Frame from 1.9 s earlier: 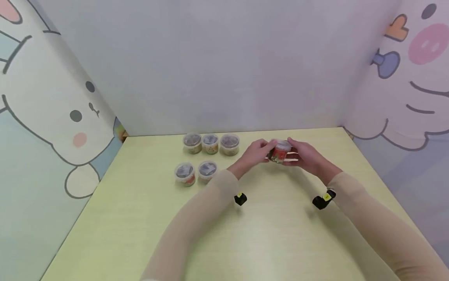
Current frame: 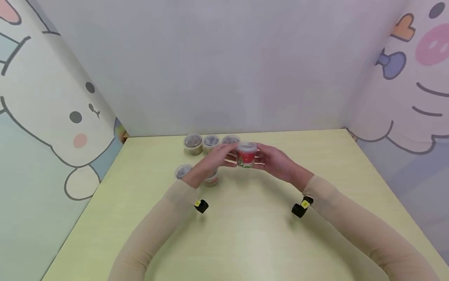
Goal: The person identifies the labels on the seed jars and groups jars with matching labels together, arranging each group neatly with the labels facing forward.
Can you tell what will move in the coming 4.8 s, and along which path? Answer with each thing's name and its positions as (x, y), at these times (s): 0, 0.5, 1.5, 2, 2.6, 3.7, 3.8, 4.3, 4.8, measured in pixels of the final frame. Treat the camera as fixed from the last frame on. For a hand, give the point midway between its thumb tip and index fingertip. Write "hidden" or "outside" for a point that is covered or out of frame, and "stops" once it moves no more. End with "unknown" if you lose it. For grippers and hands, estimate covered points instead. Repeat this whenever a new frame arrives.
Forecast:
small seed jar with red label: (246, 155) (241, 154) (237, 156) (237, 156) (235, 162) (228, 173) stops
left hand: (240, 147) (235, 148) (231, 150) (230, 152) (230, 158) (223, 170) stops
right hand: (251, 146) (246, 145) (242, 150) (241, 151) (235, 159) (226, 170) stops

